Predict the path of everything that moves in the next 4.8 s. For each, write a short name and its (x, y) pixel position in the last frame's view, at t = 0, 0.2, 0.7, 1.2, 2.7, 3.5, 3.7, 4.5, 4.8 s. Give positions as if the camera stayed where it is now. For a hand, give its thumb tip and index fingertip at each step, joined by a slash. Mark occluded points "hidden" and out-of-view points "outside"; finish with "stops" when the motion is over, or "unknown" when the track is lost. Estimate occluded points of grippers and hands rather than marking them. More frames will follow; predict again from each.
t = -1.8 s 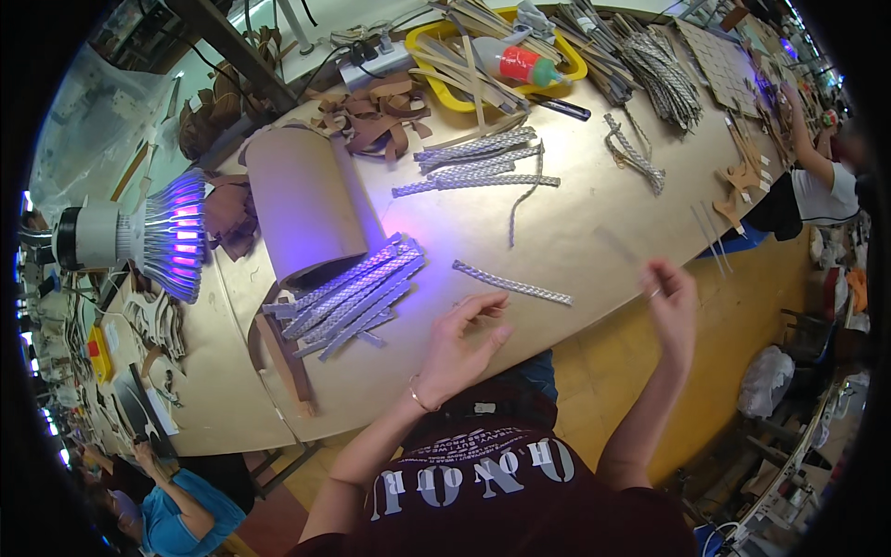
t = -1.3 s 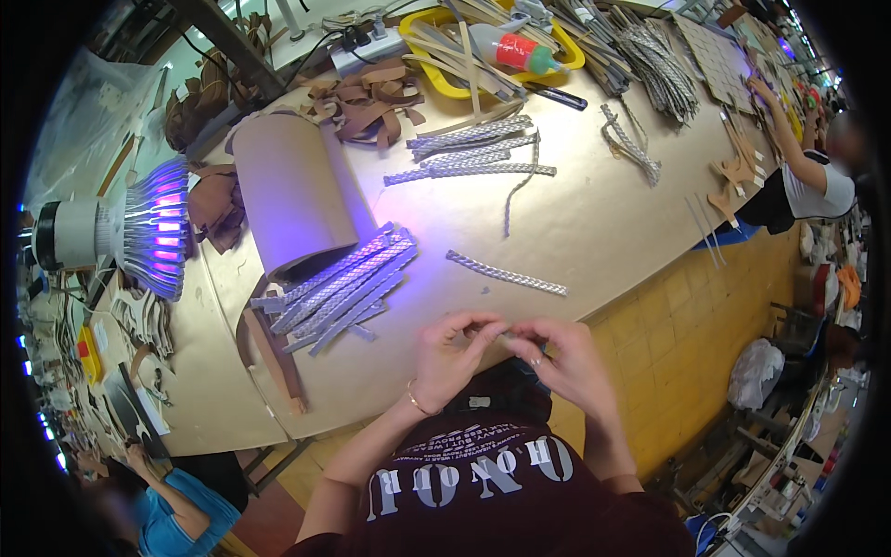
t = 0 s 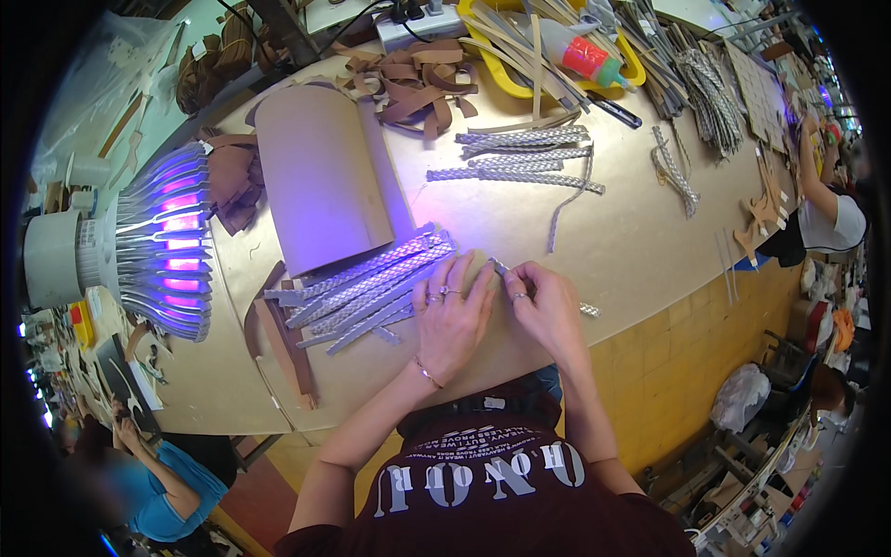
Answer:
left hand: (486, 295)/(487, 267) (488, 295)/(491, 263) (480, 297)/(483, 266) (477, 298)/(484, 265) (488, 315)/(517, 283) (493, 322)/(529, 287) (497, 321)/(531, 285) (499, 319)/(543, 294) (503, 317)/(548, 295)
right hand: (512, 275)/(513, 282) (510, 275)/(513, 281) (526, 285)/(530, 295) (523, 280)/(529, 292) (539, 290)/(547, 298) (550, 297)/(558, 303) (557, 298)/(567, 306) (571, 310)/(575, 314) (576, 311)/(580, 315)

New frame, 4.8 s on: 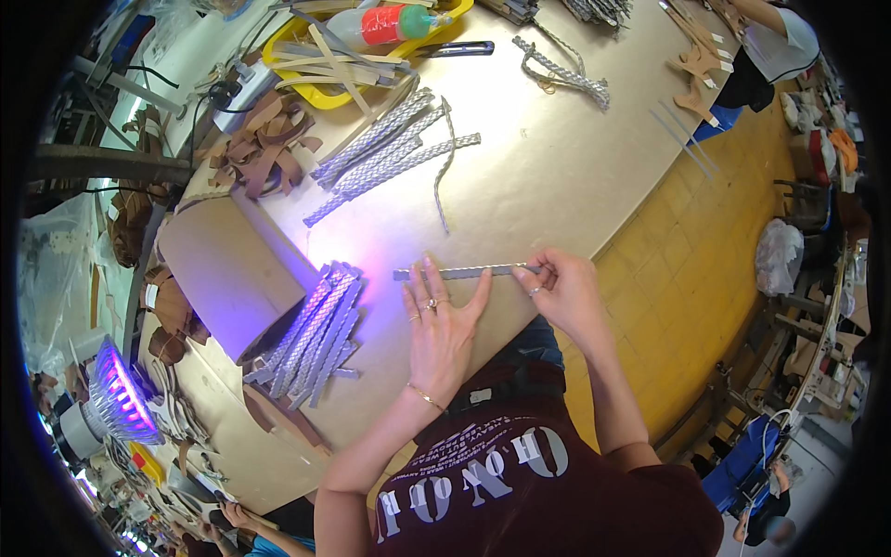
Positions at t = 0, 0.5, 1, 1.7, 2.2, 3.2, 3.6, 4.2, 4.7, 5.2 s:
silver braided strip: (422, 156) (422, 156) (422, 156) (422, 156) (422, 156) (494, 251) (480, 256) stops
thin gray backing strip: (679, 143) (679, 143) (679, 143) (679, 143) (679, 143) (679, 143) (669, 137) (567, 273) (500, 347) (467, 278)
left hand: (451, 309)/(486, 268) (449, 311)/(485, 268) (471, 320)/(494, 272) (506, 321)/(511, 270) (473, 289)/(467, 279) (505, 360)/(508, 330) (504, 329)/(478, 279) (494, 358)/(476, 320) (470, 348)/(479, 339) (429, 315)/(410, 294)
right hand: (523, 271)/(532, 272) (529, 271)/(536, 272) (526, 271)/(534, 272) (535, 268)/(546, 273) (560, 246)/(585, 251) (462, 274)/(463, 261) (676, 136)/(683, 140) (582, 266)/(592, 258) (501, 346)/(498, 313) (433, 283)/(447, 280)

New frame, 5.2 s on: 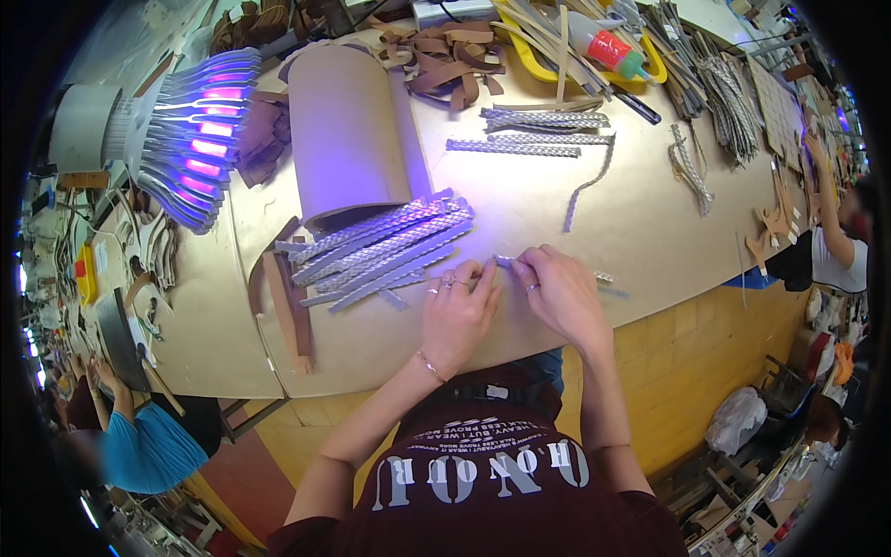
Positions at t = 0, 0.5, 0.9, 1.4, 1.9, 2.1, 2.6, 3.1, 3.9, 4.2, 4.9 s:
silver braided strip: (551, 269) (553, 269) (553, 270) (551, 275) (550, 273) (550, 273) (543, 274) (536, 272) (530, 270) stops
left hand: (494, 290)/(491, 262) (493, 294)/(491, 263) (495, 295)/(492, 261) (492, 296)/(490, 262) (520, 311)/(516, 262) (519, 312)/(512, 261) (518, 312)/(522, 263) (536, 308)/(550, 264) (542, 318)/(554, 270) (562, 323)/(568, 273) (559, 325)/(566, 275)
right hand: (520, 264)/(527, 270) (516, 262)/(525, 267) (521, 264)/(531, 270) (536, 270)/(542, 272) (534, 271)/(546, 277) (569, 273)/(575, 281) (570, 271)/(578, 280) (580, 277)/(588, 286) (584, 276)/(589, 286) (594, 280)/(599, 287) (594, 289)/(600, 299)

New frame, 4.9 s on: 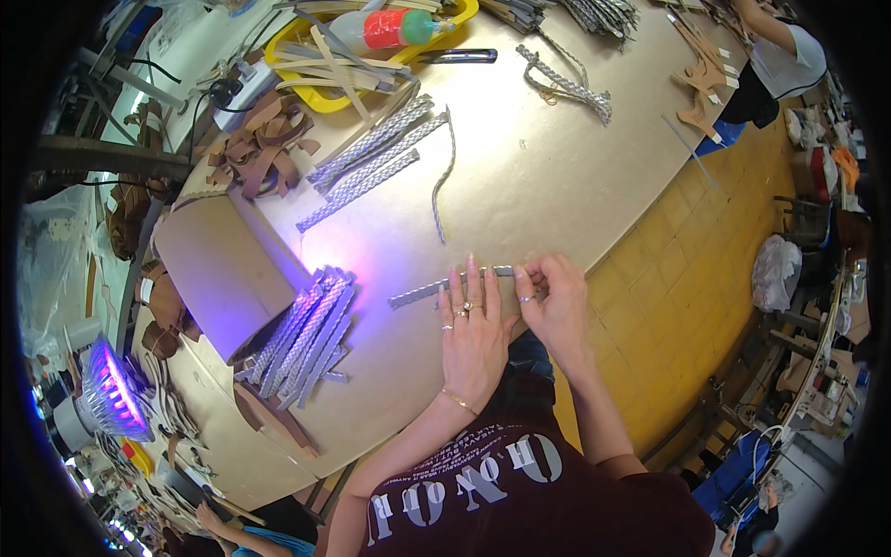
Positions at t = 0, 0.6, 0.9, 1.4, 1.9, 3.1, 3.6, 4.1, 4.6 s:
silver braided strip: (455, 278) (457, 277) (457, 277) (454, 274) (448, 300) hidden hidden hidden hidden
thin gray backing strip: (455, 281) (457, 280) (457, 280) (453, 277) (450, 301) hidden hidden hidden hidden
thin gray backing strip: (691, 150) (691, 150) (691, 150) (691, 150) (691, 150) (691, 150) (691, 150) (692, 141) (652, 229)
right hand: (518, 270)/(531, 277) (531, 271)/(541, 274) (526, 267)/(537, 274) (533, 263)/(543, 251) (488, 238)/(492, 226) (610, 131)/(617, 125) (669, 126)/(682, 125) (676, 122)/(690, 124) (646, 208)/(646, 215)

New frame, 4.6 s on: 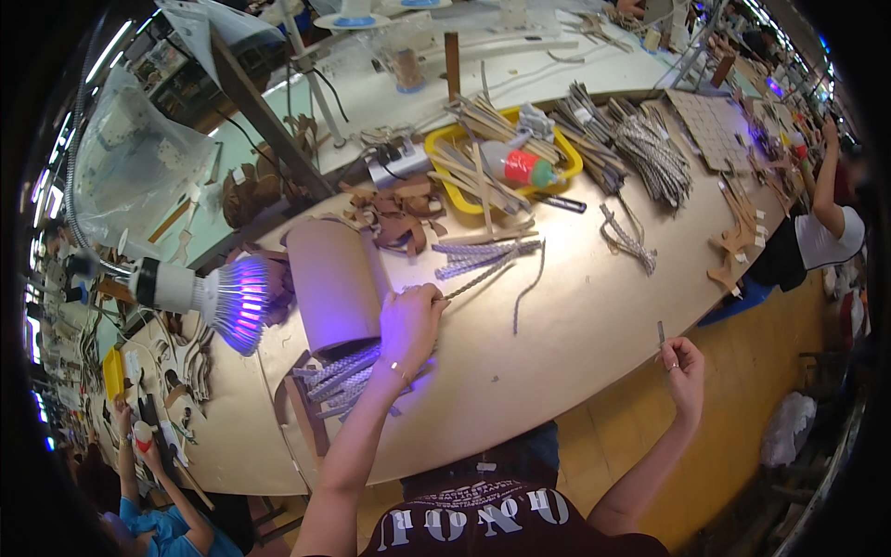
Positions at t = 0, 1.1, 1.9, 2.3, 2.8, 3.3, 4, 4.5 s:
silver braided strip: (471, 284) (511, 363) (511, 363) (512, 364) stops
thin gray backing strip: (664, 348) (512, 407) (503, 369) (503, 367) (508, 366) (508, 365) (521, 365) (516, 364)
left hand: (447, 307)/(438, 307) (480, 408)/(480, 408) (468, 390)/(464, 369) (469, 393)/(465, 368) (461, 399)/(460, 367) (461, 399)/(460, 368) (496, 406)/(480, 365) (496, 408)/(491, 366)
right hand: (666, 342)/(665, 348) (499, 407)/(507, 402) (479, 362)/(490, 366) (478, 362)/(491, 367) (499, 366)/(507, 371) (497, 365)/(505, 369) (518, 365)/(532, 371) (517, 366)/(531, 371)

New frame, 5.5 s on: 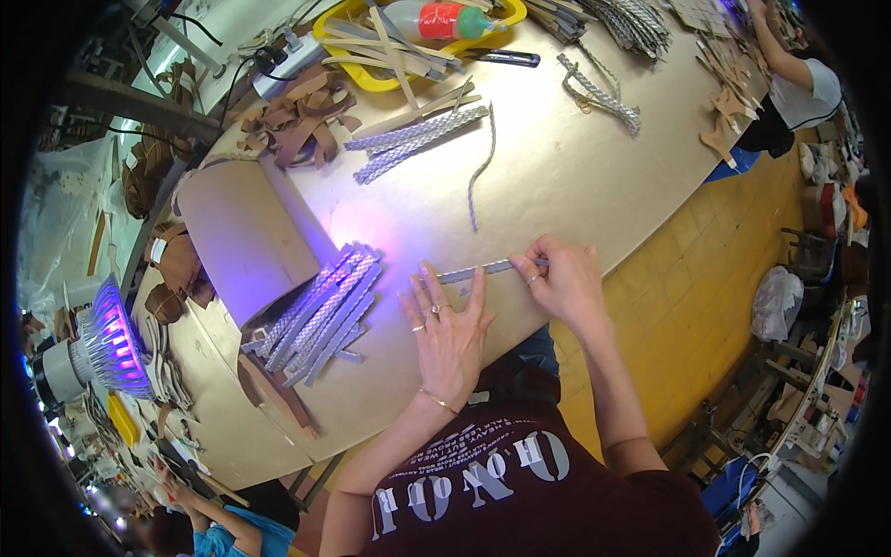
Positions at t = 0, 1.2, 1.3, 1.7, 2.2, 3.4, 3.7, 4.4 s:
silver braided strip: (414, 146) (414, 146) (414, 146) (414, 146) (414, 146) (428, 134) (500, 257) (503, 255)
left hand: (489, 315)/(475, 268) (534, 315)/(505, 262) (535, 315)/(507, 262) (538, 313)/(511, 261) (541, 308)/(515, 257) (424, 350)/(407, 328) (495, 333)/(475, 286) (496, 310)/(463, 261)
right hand: (516, 260)/(534, 266) (538, 245)/(550, 257) (538, 246)/(549, 257) (545, 244)/(563, 241) (551, 238)/(569, 230) (449, 150)/(453, 145) (516, 253)/(522, 249) (624, 176)/(635, 178)

